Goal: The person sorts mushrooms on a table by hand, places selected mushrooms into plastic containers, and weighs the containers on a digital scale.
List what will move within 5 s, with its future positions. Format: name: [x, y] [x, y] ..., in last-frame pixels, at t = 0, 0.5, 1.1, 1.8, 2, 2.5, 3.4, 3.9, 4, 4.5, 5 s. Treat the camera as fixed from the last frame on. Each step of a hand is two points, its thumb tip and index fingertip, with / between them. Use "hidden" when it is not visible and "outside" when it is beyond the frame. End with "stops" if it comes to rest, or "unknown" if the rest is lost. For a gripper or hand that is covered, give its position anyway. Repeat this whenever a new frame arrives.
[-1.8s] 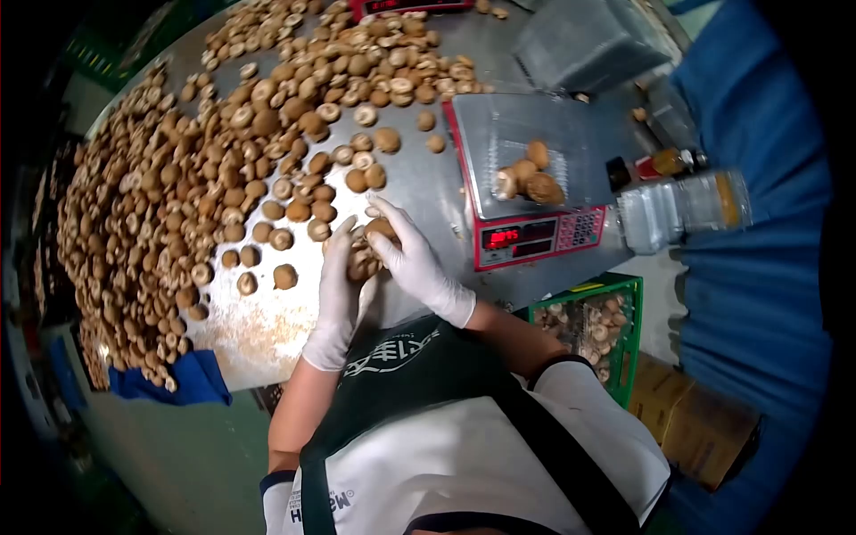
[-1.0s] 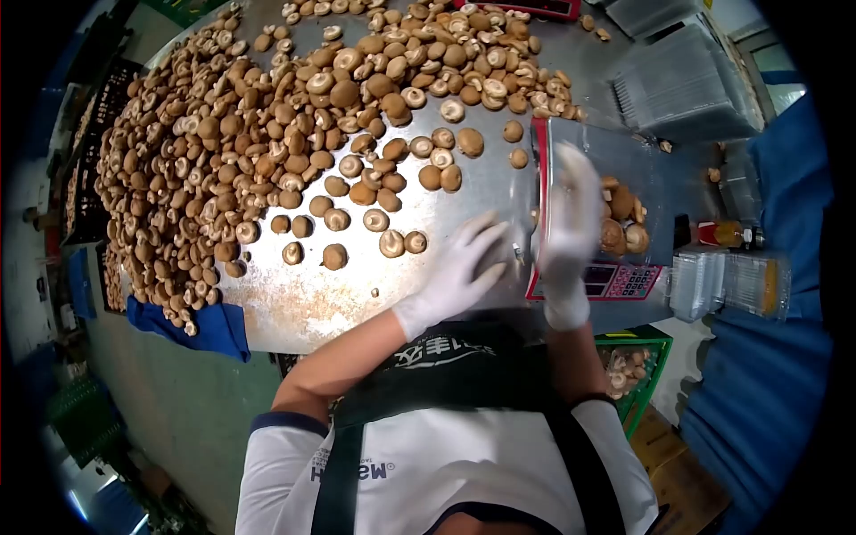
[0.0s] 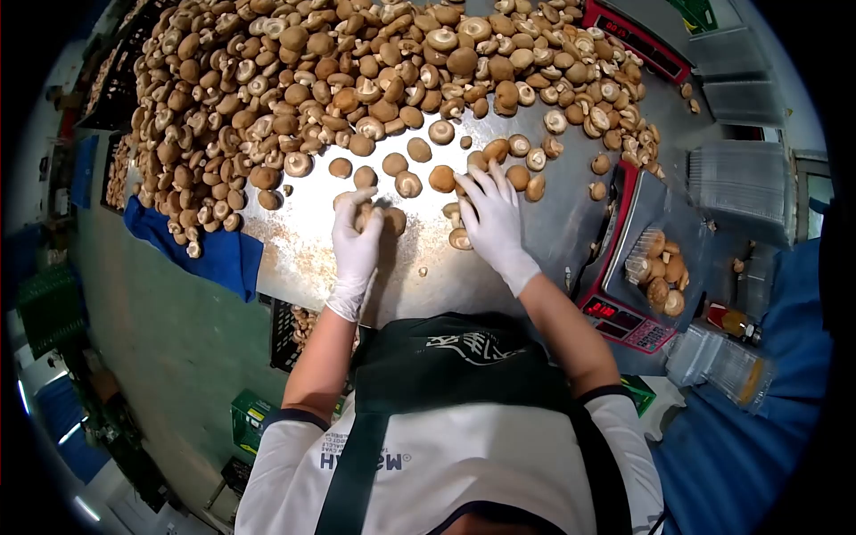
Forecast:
handful of brown mushrooms: hidden hidden [440, 247] [446, 252] [436, 247] [429, 278] [385, 347] [296, 350] [262, 335] [262, 314] hidden
left hand: [377, 214]/[375, 197] [438, 145]/[439, 123] [435, 213]/[453, 210] [430, 217]/[456, 223] [420, 217]/[447, 210] [406, 241]/[444, 254] [360, 308]/[405, 315] [268, 341]/[285, 332] [236, 331]/[252, 323] [243, 304]/[252, 298] [287, 222]/[282, 206]
right hand: [460, 203]/[458, 180] [488, 105]/[511, 75] [562, 169]/[537, 145] [499, 115]/[504, 94] [496, 118]/[504, 99] [442, 240]/[437, 233] [391, 331]/[372, 320] [368, 344]/[348, 319] [371, 343]/[354, 319] [421, 316]/[409, 294] [466, 139]/[458, 116]

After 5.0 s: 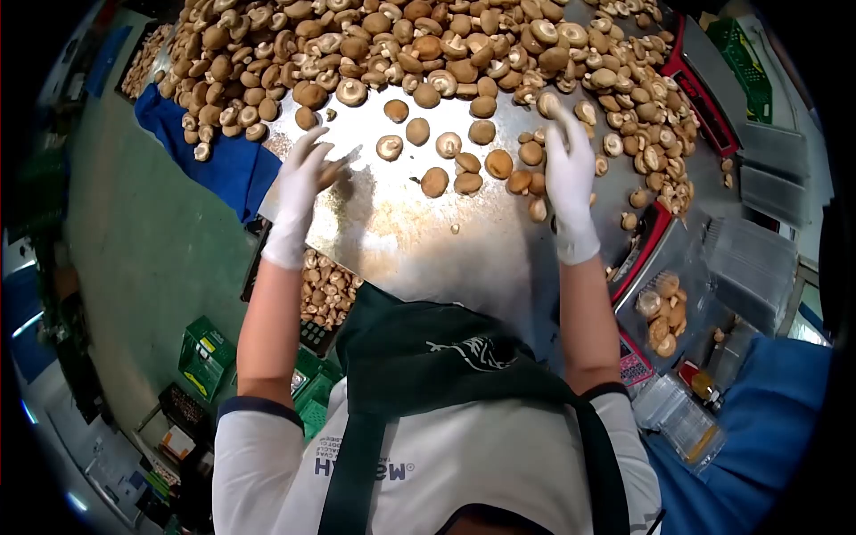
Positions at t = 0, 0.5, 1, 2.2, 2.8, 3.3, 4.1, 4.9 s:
handful of brown mushrooms: hidden [435, 116] [379, 177] [382, 235] [377, 226] [341, 197] [343, 199] [354, 217]
left hand: [329, 144]/[326, 127] [441, 125]/[438, 96] [371, 162]/[371, 147] [365, 212]/[388, 207] [367, 208]/[389, 209] [364, 201]/[351, 182] [364, 198]/[355, 182] [370, 215]/[368, 201]
right hand: [549, 127]/[547, 104] [504, 139]/[512, 110] [464, 147]/[471, 117] [480, 130]/[469, 109] [445, 98]/[440, 77] [405, 136]/[409, 119] [434, 194]/[435, 179] [567, 178]/[567, 155]

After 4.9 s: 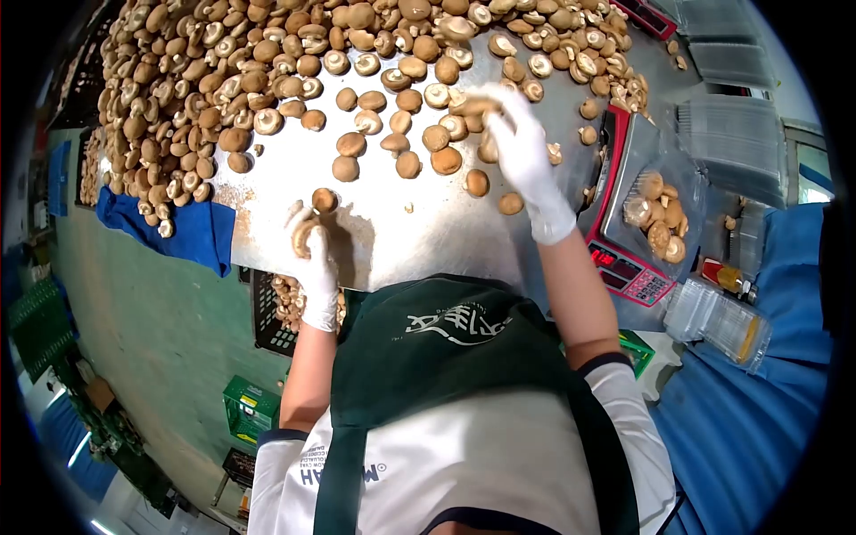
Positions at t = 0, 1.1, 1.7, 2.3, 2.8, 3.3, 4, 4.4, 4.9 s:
handful of brown mushrooms: [304, 234] [377, 225] [369, 254] [314, 320] [398, 234] hidden hidden hidden hidden
handful of brown mushrooms: hidden [482, 127] [423, 222] [357, 282] [631, 247] [681, 252] [679, 241] hidden hidden
left hand: [317, 226]/[312, 214] [395, 224]/[389, 201] [364, 238]/[376, 226] [299, 316]/[313, 295] [401, 221]/[405, 196] [674, 262]/[718, 224] [433, 237]/[436, 203] [483, 241]/[486, 208] [433, 217]/[439, 211]
right hand: [486, 113]/[477, 90] [486, 139]/[480, 123] [409, 245]/[405, 211] [350, 300]/[338, 279] [655, 240]/[650, 210] [717, 262]/[714, 238] [713, 309]/[716, 288] [679, 257]/[700, 242] [692, 276]/[707, 265]

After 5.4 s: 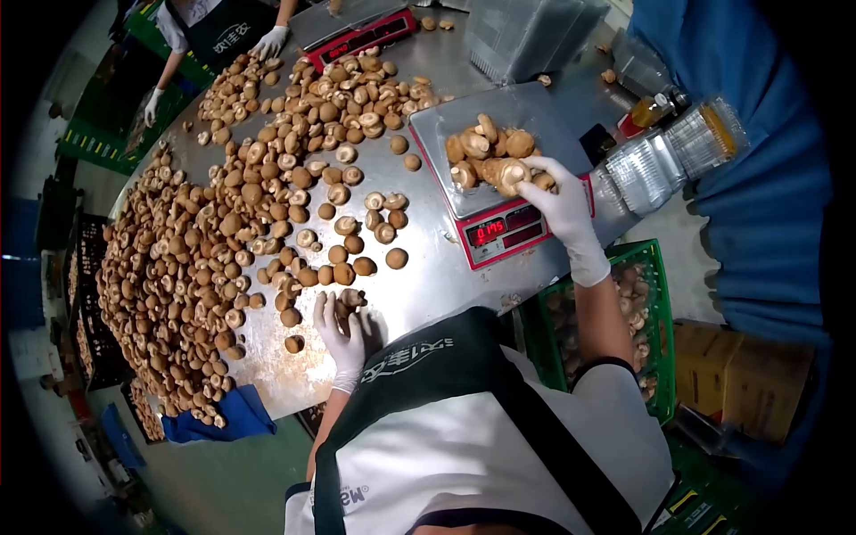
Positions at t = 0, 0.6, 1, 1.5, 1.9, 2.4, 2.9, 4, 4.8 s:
brown mushroom with pale underside: [516, 177] [386, 294] [397, 324] [418, 261] [420, 263] [428, 246] [434, 249] stops
left hand: [349, 315]/[332, 294] [312, 354]/[316, 335] [290, 455]/[291, 462] [357, 328]/[340, 308] [368, 324]/[363, 302] [399, 266]/[400, 248] [425, 94]/[414, 89] [458, 187]/[453, 176] [346, 167]/[344, 156]
right hand: [519, 185]/[521, 165] [378, 316]/[359, 296] [391, 335]/[374, 321] [407, 271]/[408, 241] [419, 277]/[414, 242] [424, 264]/[425, 223] [513, 137]/[509, 116] [556, 178]/[554, 159] [618, 233]/[616, 222]

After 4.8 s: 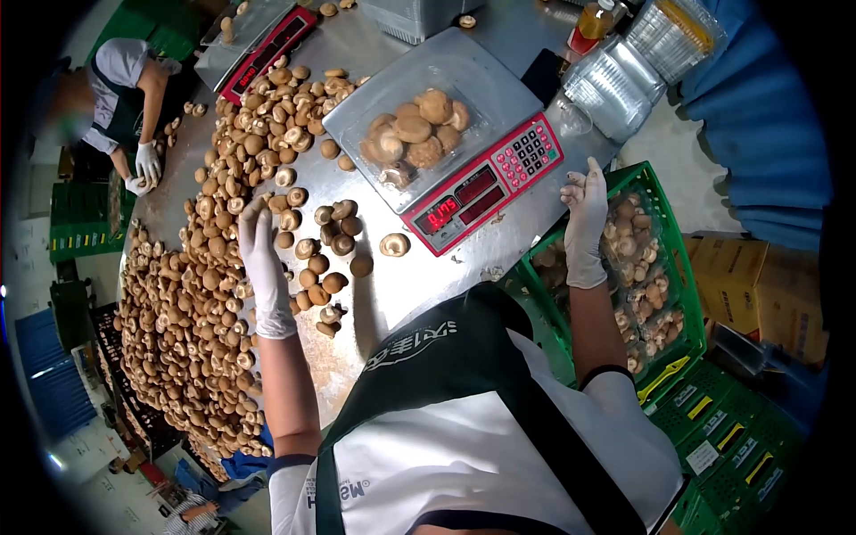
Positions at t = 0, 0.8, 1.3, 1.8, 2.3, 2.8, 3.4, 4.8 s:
clear plastic clamshell container: [416, 134] [656, 264] [631, 232] hidden hidden hidden hidden hidden
clear plastic clamshell container: hidden hidden hidden outside outside [433, 14] [418, 137] [418, 137]
left hand: [262, 212]/[261, 198] [537, 267]/[545, 228] [379, 297]/[369, 272] [325, 295]/[323, 282] [323, 328]/[319, 318] [311, 341]/[304, 332] [313, 351]/[275, 358] [344, 340]/[312, 330]
right hand: [592, 173]/[588, 159] [663, 274]/[666, 262] [615, 251]/[636, 231] outside outside [475, 45]/[468, 41] [402, 302]/[378, 259] [327, 257]/[313, 243]

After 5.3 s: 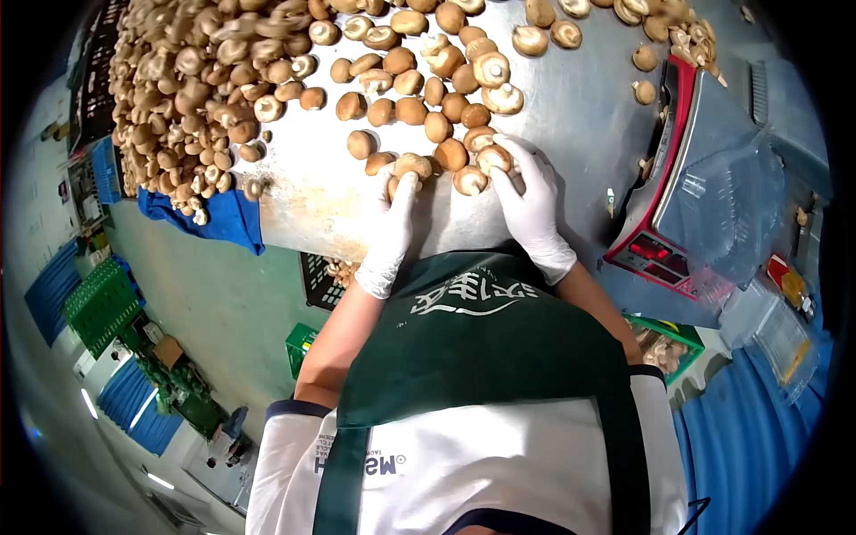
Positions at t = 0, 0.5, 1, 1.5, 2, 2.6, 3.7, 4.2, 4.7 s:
small bunch of brown mushrooms: [408, 174] [327, 211] [264, 161] [286, 173] [321, 196] hidden hidden hidden hidden
pair of brown mushrooms: hidden hidden hidden [497, 106] [527, 99] [661, 222] [709, 274] stops
round brown mushroom: hidden hidden hidden hidden hidden hidden hidden [519, 90] [538, 131]
brown mushroom with pale underside: hidden hidden hidden hidden hidden hidden [364, 115] [345, 149] [391, 208]
left hand: [409, 175]/[415, 170] [336, 209]/[319, 201] [273, 153]/[261, 151] [289, 184]/[289, 170] [320, 209]/[320, 182] [472, 268]/[470, 224] [373, 120]/[359, 100] [328, 158]/[338, 137] [394, 219]/[381, 197]
right hand: [497, 170]/[500, 141] [525, 154]/[540, 118] [467, 77]/[452, 50] [500, 128]/[508, 92] [545, 85]/[517, 93] [653, 238]/[691, 205] [434, 133]/[424, 92] [517, 81]/[507, 68] [553, 121]/[537, 110]

